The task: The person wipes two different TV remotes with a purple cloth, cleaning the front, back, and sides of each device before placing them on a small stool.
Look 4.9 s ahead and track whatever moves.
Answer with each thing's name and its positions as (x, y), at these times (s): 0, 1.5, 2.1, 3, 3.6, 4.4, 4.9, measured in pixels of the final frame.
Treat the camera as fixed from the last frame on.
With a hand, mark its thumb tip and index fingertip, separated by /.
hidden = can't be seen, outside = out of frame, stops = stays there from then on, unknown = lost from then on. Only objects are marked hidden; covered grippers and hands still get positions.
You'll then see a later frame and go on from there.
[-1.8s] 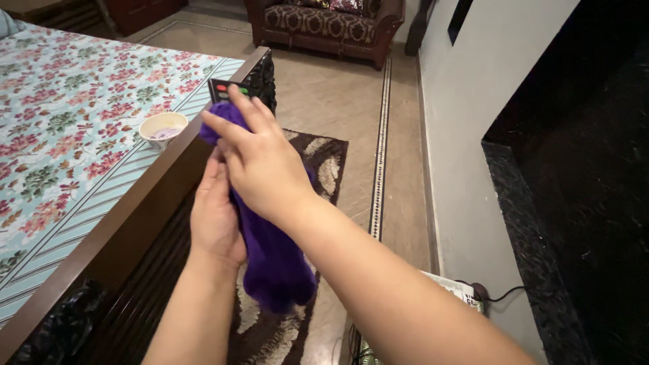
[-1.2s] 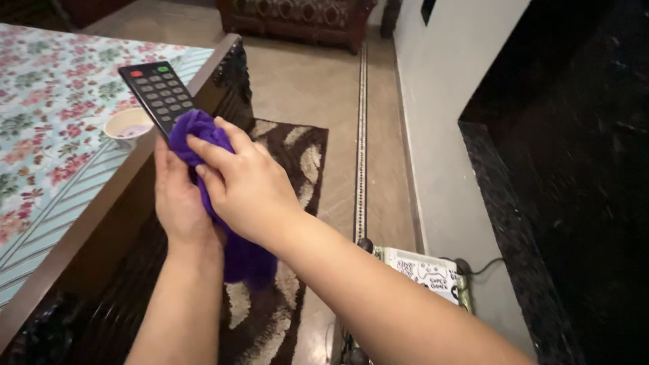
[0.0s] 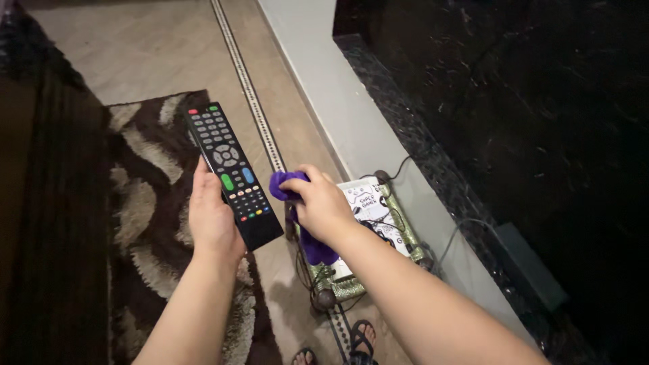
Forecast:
black remote control: (233, 174) (381, 165) (434, 188) (452, 186) (451, 190) (448, 185) (448, 185)
purple cloth: (302, 218) (314, 235) stops
left hand: (211, 171)/(213, 144) (382, 174)/(379, 160) (428, 197)/(417, 170) (439, 186)/(432, 162) (419, 193)/(412, 170) (303, 203)/(291, 176) (223, 231)/(212, 207)
right hand: (295, 199)/(282, 186) (391, 199)/(414, 167) (443, 206)/(462, 187) (453, 200)/(463, 187) (456, 208)/(460, 192) (337, 198)/(341, 176) (253, 226)/(254, 202)

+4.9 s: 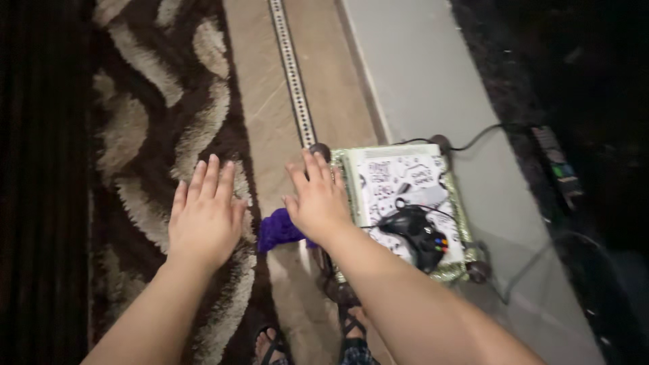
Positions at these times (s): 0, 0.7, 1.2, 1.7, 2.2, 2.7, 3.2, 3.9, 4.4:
purple cloth: (282, 229) (282, 229) (281, 237) (291, 238) (253, 218) (249, 205) (320, 215) (413, 254) (403, 258)
left hand: (243, 202)/(229, 164) (213, 229)/(203, 204) (222, 240)/(214, 220) (225, 233)/(219, 214) (211, 208)/(201, 186) (248, 179)/(240, 140) (317, 213)/(319, 158) (384, 198)/(383, 154) (387, 201)/(378, 169)
right hand: (286, 200)/(290, 164) (235, 237)/(229, 213) (259, 257)/(250, 253) (269, 247)/(269, 245) (236, 221)/(228, 213) (260, 181)/(261, 174) (346, 194)/(349, 177) (411, 196)/(426, 199) (405, 198)/(400, 195)

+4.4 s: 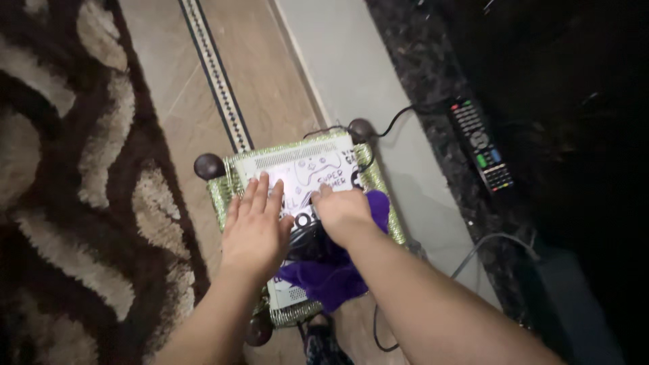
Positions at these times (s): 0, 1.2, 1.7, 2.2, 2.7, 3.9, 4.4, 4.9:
purple cloth: (335, 266) (313, 280) outside hidden hidden hidden hidden hidden
left hand: (291, 218)/(277, 182) (215, 223)/(164, 182) unknown
right hand: (322, 203)/(319, 199) (263, 207)/(274, 184) unknown

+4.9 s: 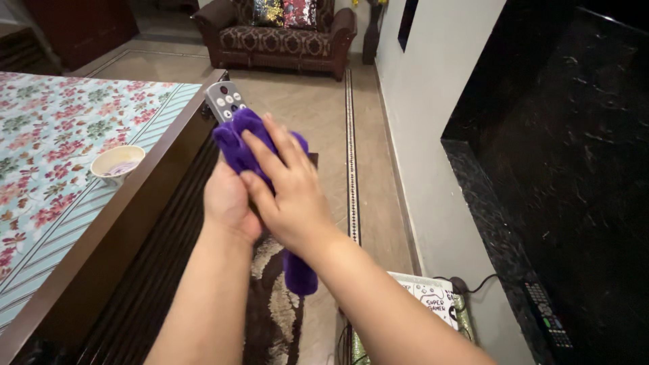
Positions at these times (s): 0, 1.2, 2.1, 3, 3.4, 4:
purple cloth: (272, 193) (275, 223) (254, 204) (267, 219) (295, 258) (242, 207)
silver remote control: (241, 142) (237, 147) (231, 151) (249, 160) (238, 182) (231, 184)
left hand: (228, 140)/(259, 130) (212, 138)/(233, 131) (204, 144)/(229, 139) (228, 151)/(245, 147) (209, 167)/(234, 159) (212, 174)/(234, 162)
right hand: (250, 176)/(250, 134) (266, 185)/(250, 148) (250, 197)/(241, 158) (263, 195)/(254, 156) (278, 198)/(278, 174) (233, 204)/(231, 173)

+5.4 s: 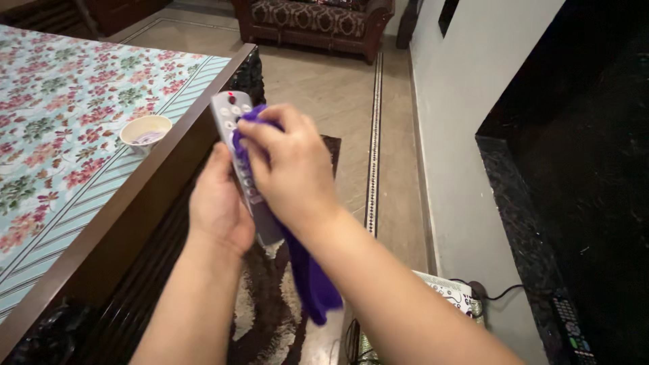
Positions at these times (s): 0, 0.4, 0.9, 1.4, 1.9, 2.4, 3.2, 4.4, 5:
purple cloth: (292, 233) (270, 222) (257, 182) (264, 188) (249, 183) (230, 180) (247, 189) (246, 232) (260, 245)
silver remote control: (246, 168) (244, 160) (242, 161) (234, 164) (232, 157) (204, 144) (219, 147) (187, 149) (204, 154)
left hand: (220, 144)/(246, 135) (218, 135)/(249, 127) (214, 137)/(243, 124) (208, 140)/(239, 125) (208, 133)/(237, 116) (170, 129)/(186, 117) (192, 139)/(210, 125) (150, 143)/(172, 126) (171, 149)/(197, 132)
right hand: (249, 141)/(244, 124) (237, 123)/(234, 105) (231, 152)/(218, 129) (232, 122)/(223, 102) (226, 133)/(213, 110) (227, 177)/(210, 152) (237, 165)/(229, 144) (240, 197)/(227, 177) (234, 184)/(248, 175)

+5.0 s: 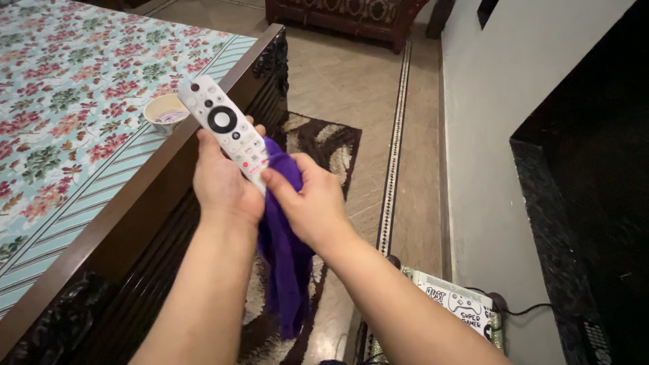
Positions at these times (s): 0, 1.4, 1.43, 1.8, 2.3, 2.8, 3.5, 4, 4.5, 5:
purple cloth: (284, 238) (274, 197) (274, 192) (289, 229) (282, 195) (264, 199) (272, 185) (291, 200) (263, 185) (294, 185)
silver remote control: (232, 140) (261, 167) (259, 162) (272, 171) (252, 160) (216, 161) (235, 155) (247, 166) (221, 147) (258, 164)
left hand: (200, 132)/(227, 117) (239, 161)/(270, 147) (237, 156)/(269, 141) (254, 147)/(292, 134) (251, 141)/(261, 131) (210, 142)/(218, 129) (211, 134)/(252, 116) (228, 139)/(266, 115) (181, 134)/(222, 105) (195, 143)/(253, 113)
right hand: (262, 174)/(276, 166) (251, 179)/(261, 139) (251, 180)/(259, 142) (263, 147)/(286, 100) (259, 154)/(285, 127) (257, 189)/(278, 145) (246, 207)/(248, 165) (234, 165)/(219, 122) (232, 213)/(209, 168) (226, 141)/(218, 110)

